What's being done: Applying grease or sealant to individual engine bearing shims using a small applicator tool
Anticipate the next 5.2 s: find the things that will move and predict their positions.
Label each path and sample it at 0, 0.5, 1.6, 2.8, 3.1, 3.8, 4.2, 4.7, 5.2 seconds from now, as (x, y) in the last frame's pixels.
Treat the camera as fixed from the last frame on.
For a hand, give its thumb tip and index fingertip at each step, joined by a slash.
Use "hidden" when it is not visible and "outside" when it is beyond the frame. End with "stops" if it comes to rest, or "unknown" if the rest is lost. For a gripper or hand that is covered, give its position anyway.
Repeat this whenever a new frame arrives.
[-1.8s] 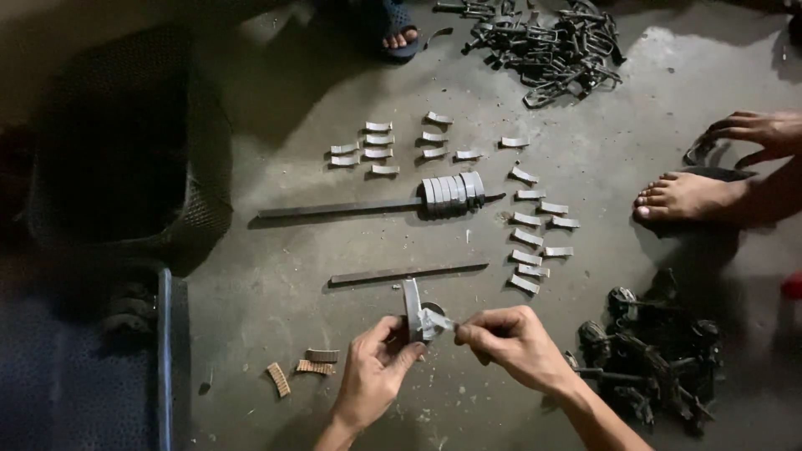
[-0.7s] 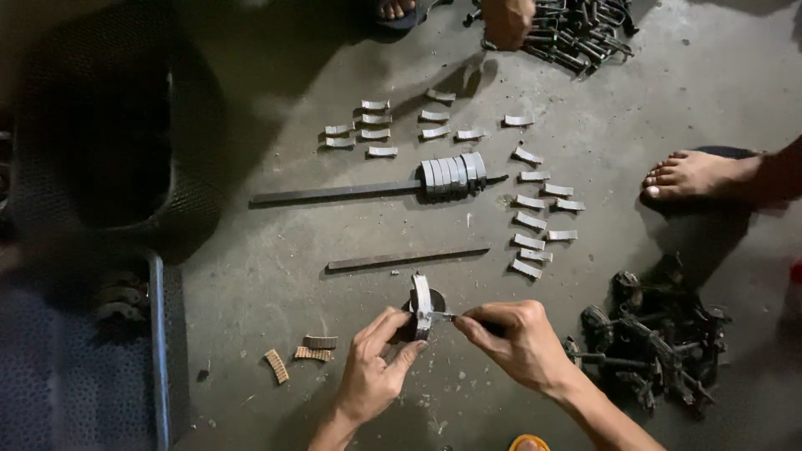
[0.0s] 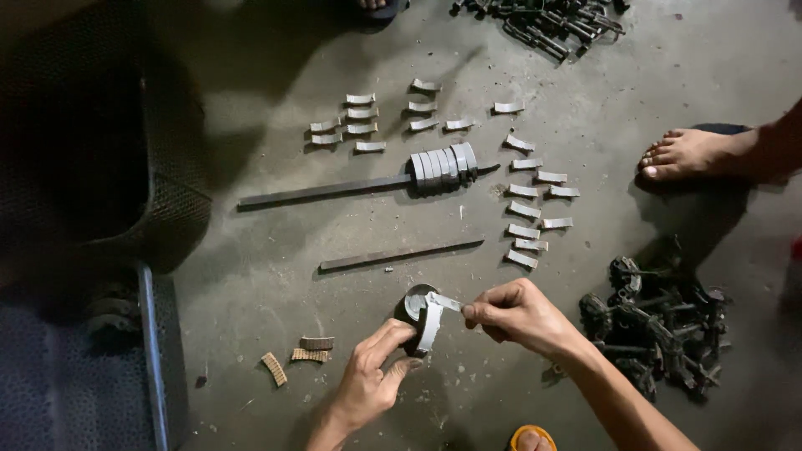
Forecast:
small flat metal applicator: (454, 306) (463, 257) (442, 310) (446, 318) (444, 318) (437, 310) (444, 317) (444, 330) (445, 328)
curved metal bearing shim: (429, 326) (419, 289) (409, 175) stops
curved metal bearing shim: hidden hidden hidden hidden hidden (82, 364) (322, 322) (402, 314) (407, 319)
left hand: (409, 365)/(419, 342) (425, 332)/(426, 310) (435, 330)/(399, 288) (354, 344)/(337, 315) (125, 340)/(110, 345) (104, 379)/(100, 374) (339, 353)/(333, 336) (411, 352)/(409, 330) (414, 358)/(413, 339)
right hand: (465, 312)/(470, 331) (478, 285)/(474, 265) (460, 320)/(456, 312) (459, 337)/(460, 322) (461, 330)/(463, 316) (454, 322)/(453, 307) (455, 330)/(454, 317) (459, 341)/(451, 343) (460, 344)/(453, 336)

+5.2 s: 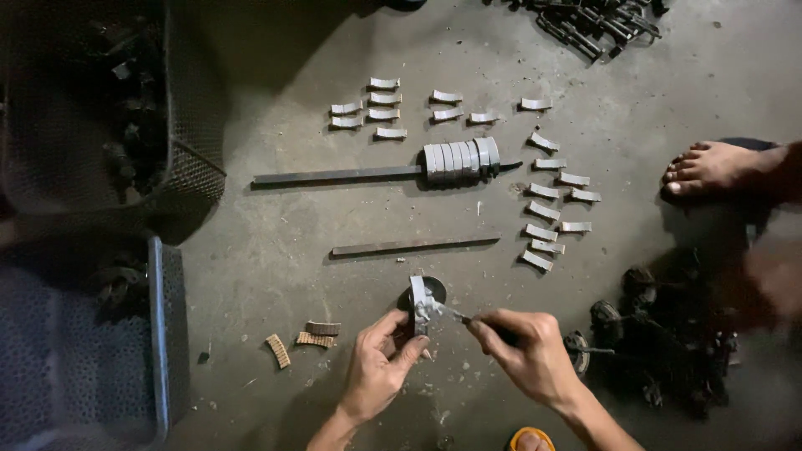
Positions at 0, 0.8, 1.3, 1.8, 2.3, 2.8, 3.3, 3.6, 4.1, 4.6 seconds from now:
small flat metal applicator: (459, 316) (456, 321) (466, 309) (486, 276) (461, 322) (454, 293) (462, 292) (468, 281) (452, 321) (459, 327)
curved metal bearing shim: (420, 304) (433, 319) (434, 333) (421, 288) (414, 164) (421, 156) stops
curved metal bearing shim: hidden hidden hidden hidden hidden (90, 278) (95, 272) (298, 312) (437, 303) (431, 299)
left hand: (426, 344)/(425, 325) (428, 357)/(429, 339) (431, 366)/(428, 350) (416, 322)/(417, 311) (405, 187)/(408, 175) (107, 264)/(97, 267) (107, 291)/(98, 283) (314, 319)/(314, 304) (447, 350)/(444, 327) (442, 344)/(436, 323)
right hand: (474, 332)/(467, 324) (474, 334)/(471, 331) (485, 323)/(474, 324) (495, 299)/(494, 283) (474, 342)/(469, 326) (465, 308)/(470, 296) (466, 305)/(471, 291) (481, 300)/(474, 297) (467, 331)/(461, 339) (480, 340)/(480, 337)

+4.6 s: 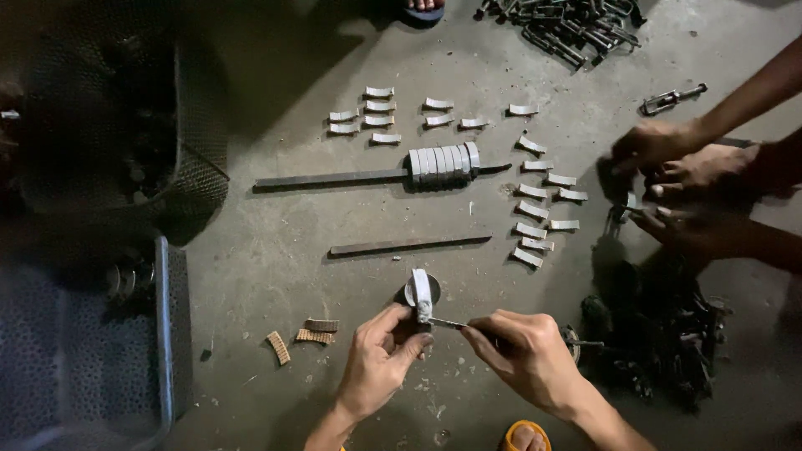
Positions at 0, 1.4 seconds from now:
small flat metal applicator: (449, 324) (458, 289)
right hand: (469, 337)/(469, 333) (475, 301)/(472, 284)

